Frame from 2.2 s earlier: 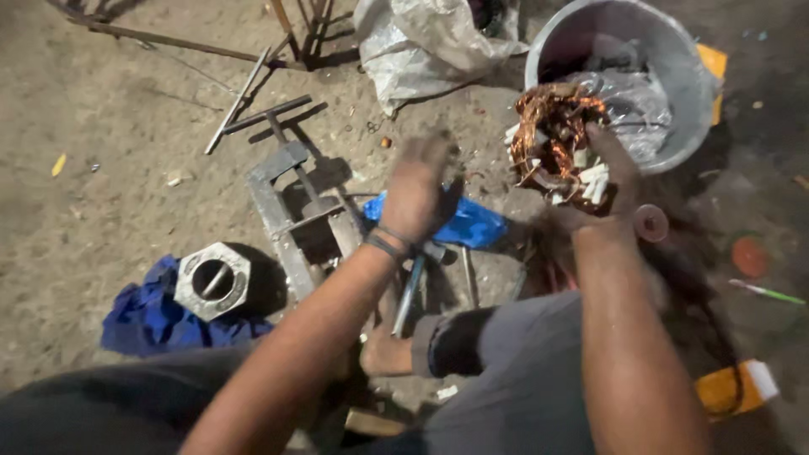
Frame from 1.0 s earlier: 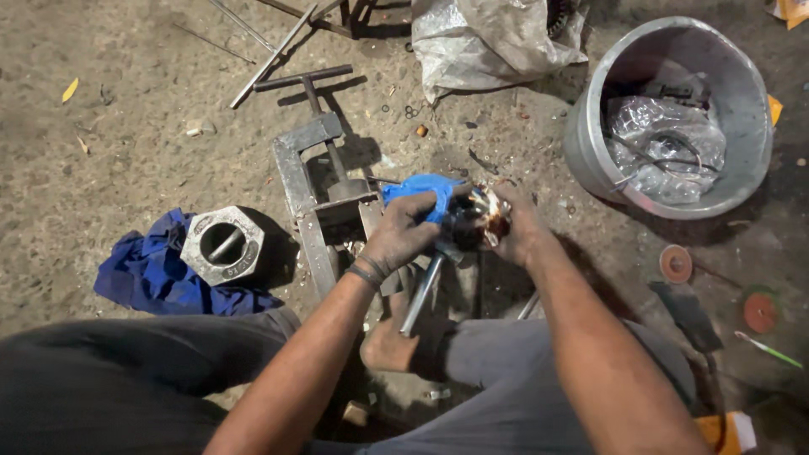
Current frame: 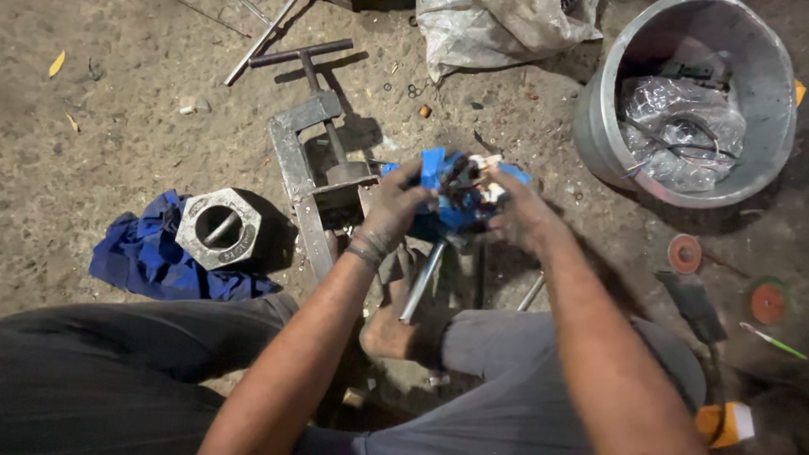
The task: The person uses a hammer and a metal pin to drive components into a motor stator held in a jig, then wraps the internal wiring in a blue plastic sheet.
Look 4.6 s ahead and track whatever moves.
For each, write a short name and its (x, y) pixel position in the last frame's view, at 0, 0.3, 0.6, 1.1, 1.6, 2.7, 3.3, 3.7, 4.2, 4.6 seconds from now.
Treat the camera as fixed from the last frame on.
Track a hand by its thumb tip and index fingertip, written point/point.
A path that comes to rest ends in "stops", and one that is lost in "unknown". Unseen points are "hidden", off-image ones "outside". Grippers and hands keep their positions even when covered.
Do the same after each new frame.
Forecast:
bundle of scrap copper windings: (465, 183) (454, 178) (480, 170) hidden hidden hidden hidden hidden hidden hidden
blue plastic bag: (453, 200) (473, 182) (486, 174) (471, 152) stops
ring-shaped motor stator: hidden hidden hidden hidden hidden hidden hidden (324, 245) (345, 224) (349, 229)
left hand: (434, 193)/(443, 174) (426, 172)/(436, 137) (442, 152)/(438, 132) (440, 141)/(431, 133) (537, 296)/(532, 291) (349, 257)/(357, 227) (318, 246)/(311, 220) (265, 225)/(259, 217) (312, 219)/(307, 197) (316, 207)/(315, 194)
right hand: (491, 170)/(485, 172) (489, 206)/(518, 163) (503, 202)/(525, 156) (548, 150)/(561, 131) (752, 297)/(778, 280) (589, 395)/(662, 403) (607, 259)/(749, 184) (288, 303)/(293, 202) (343, 266)/(324, 196) (444, 173)/(453, 176)

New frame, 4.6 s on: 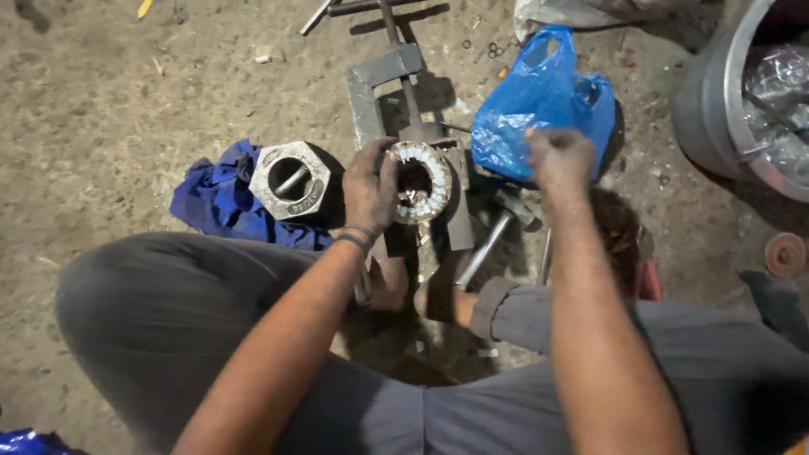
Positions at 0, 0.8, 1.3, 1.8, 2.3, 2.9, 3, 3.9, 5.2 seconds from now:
steel chisel: hidden hidden (527, 105) (429, 132) (383, 142) (359, 134) (359, 133) (390, 129) (400, 122)
steel hammer: (489, 243) (489, 243) (489, 243) (489, 243) (496, 232) (455, 157) (447, 158) (504, 192) (499, 194)
left hand: (393, 153)/(392, 140) (395, 143)/(393, 128) (424, 131)/(413, 118) (423, 130)/(415, 121) (398, 131)/(394, 126) (372, 121)/(364, 120) (372, 120)/(364, 120) (409, 137)/(400, 129) (417, 139)/(404, 115)
right hand: (528, 131)/(535, 136) (496, 186)/(493, 163) (542, 123)/(552, 120) (474, 176)/(481, 162) (498, 222)/(496, 230) (440, 173)/(453, 180) (440, 174)/(454, 184) (486, 193)/(488, 210) (476, 202)/(483, 214)

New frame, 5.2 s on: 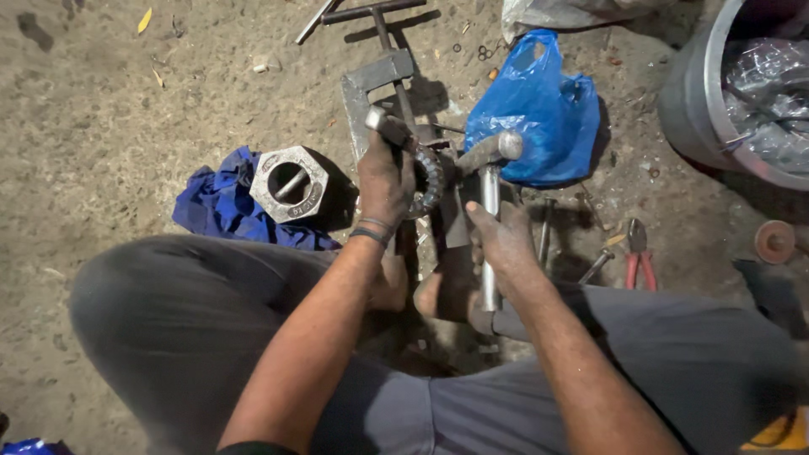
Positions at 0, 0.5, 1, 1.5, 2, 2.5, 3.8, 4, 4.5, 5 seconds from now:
steel chisel: (392, 130) (423, 146) (362, 119) (420, 143) (434, 145) (389, 121) (401, 123) (414, 130) (436, 147) (430, 150)
steel hammer: (490, 196) (607, 132) (542, 189) (530, 182) (539, 170) (541, 180) (544, 179) (541, 180) (670, 193) (532, 180)
left hand: (409, 146)/(395, 123) (421, 154)/(419, 135) (394, 130)/(384, 124) (417, 163)/(424, 133) (424, 161)/(424, 135) (414, 141)/(403, 129) (422, 147)/(415, 136) (429, 153)/(419, 127) (434, 168)/(433, 147) (432, 168)/(433, 146)
right hand: (469, 205)/(476, 216) (516, 185)/(515, 197) (519, 197)/(523, 220) (507, 200)/(514, 225) (489, 198)/(503, 208) (519, 195)/(524, 211) (516, 198)/(528, 219) (514, 202)/(526, 219) (697, 154)/(627, 185) (505, 206)/(519, 218)

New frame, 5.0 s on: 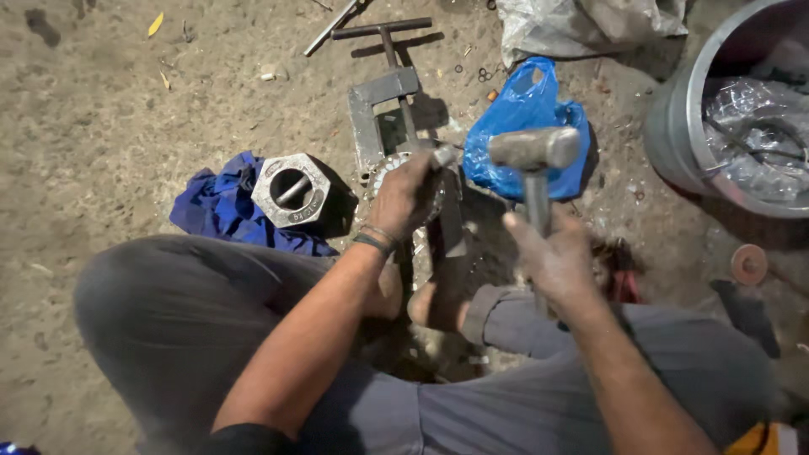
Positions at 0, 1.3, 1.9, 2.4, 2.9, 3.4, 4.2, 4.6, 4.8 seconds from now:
steel chisel: (437, 162) (422, 151) (436, 161) (423, 147) (449, 164) (444, 167) (413, 158) (397, 176) (374, 151)
steel hammer: (536, 192) (563, 184) (498, 211) (552, 189) (619, 171) (522, 204) (561, 188) (567, 189) (567, 197)
left hand: (438, 179)/(440, 158) (436, 173)/(420, 161) (438, 179)/(438, 148) (440, 175)/(415, 164) (450, 190)/(454, 163) (452, 184)/(449, 168) (404, 175)/(400, 156) (385, 185)/(374, 181) (396, 167)/(375, 160)
right hand: (508, 217)/(521, 229) (534, 205)/(542, 211) (490, 240)/(507, 230) (524, 217)/(536, 229) (572, 221)/(578, 227) (503, 235)/(513, 238) (527, 215)/(539, 226) (535, 216)/(546, 229) (534, 219)/(546, 229)

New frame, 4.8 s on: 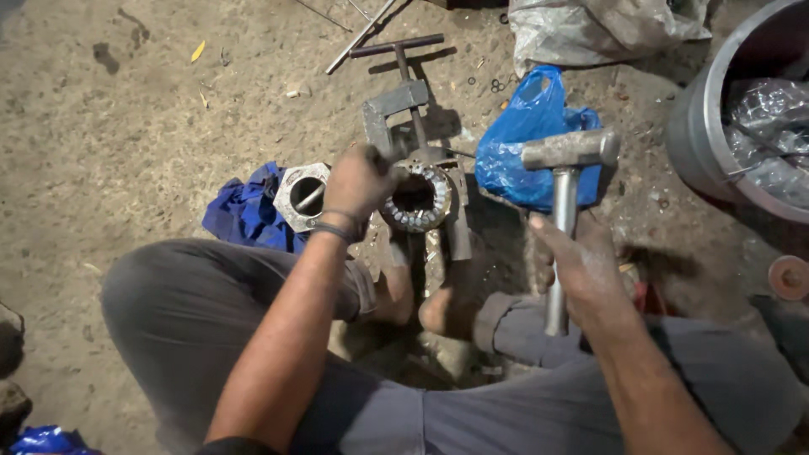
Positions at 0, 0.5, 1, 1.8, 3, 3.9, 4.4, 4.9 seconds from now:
steel chisel: (379, 159) (405, 141) (433, 159) (401, 133) (434, 151) (449, 177) (420, 130) (417, 157)
steel hammer: (565, 198) (557, 197) (564, 176) (546, 185) (548, 184) (523, 192) (564, 179) (551, 186)
left hand: (401, 174)/(381, 167) (423, 162)/(416, 145) (436, 174)/(438, 150) (424, 150)/(420, 138) (444, 176)/(440, 160) (452, 194)/(450, 170) (417, 160)/(403, 131) (408, 178)/(393, 168)
right hand: (532, 222)/(545, 231) (526, 220)/(537, 231) (534, 210)/(544, 228) (518, 213)/(531, 226) (516, 214)/(531, 227) (509, 220)/(525, 219) (531, 210)/(547, 225) (522, 218)/(537, 227)

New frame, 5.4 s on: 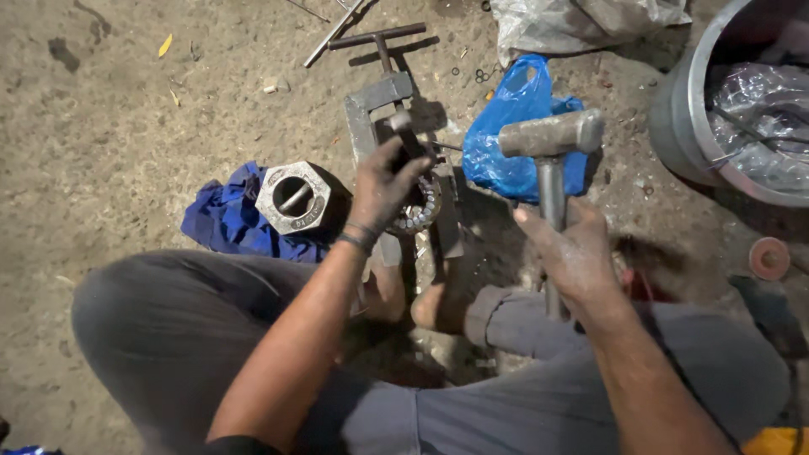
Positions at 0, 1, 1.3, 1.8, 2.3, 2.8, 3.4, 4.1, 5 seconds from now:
steel chisel: (408, 135) (392, 130) (428, 156) (454, 185) (392, 123) (405, 169) (407, 171) (403, 156) (425, 156)
steel hammer: (550, 185) (541, 190) (550, 189) (644, 203) (547, 186) (537, 187) (543, 186) (540, 192) (544, 182)
left hand: (426, 160)/(421, 145) (423, 144)/(414, 136) (443, 183)/(429, 167) (444, 203)/(449, 184) (404, 157)/(397, 130) (383, 182)/(382, 165) (383, 180)/(384, 171) (433, 169)/(426, 159) (434, 183)/(429, 161)

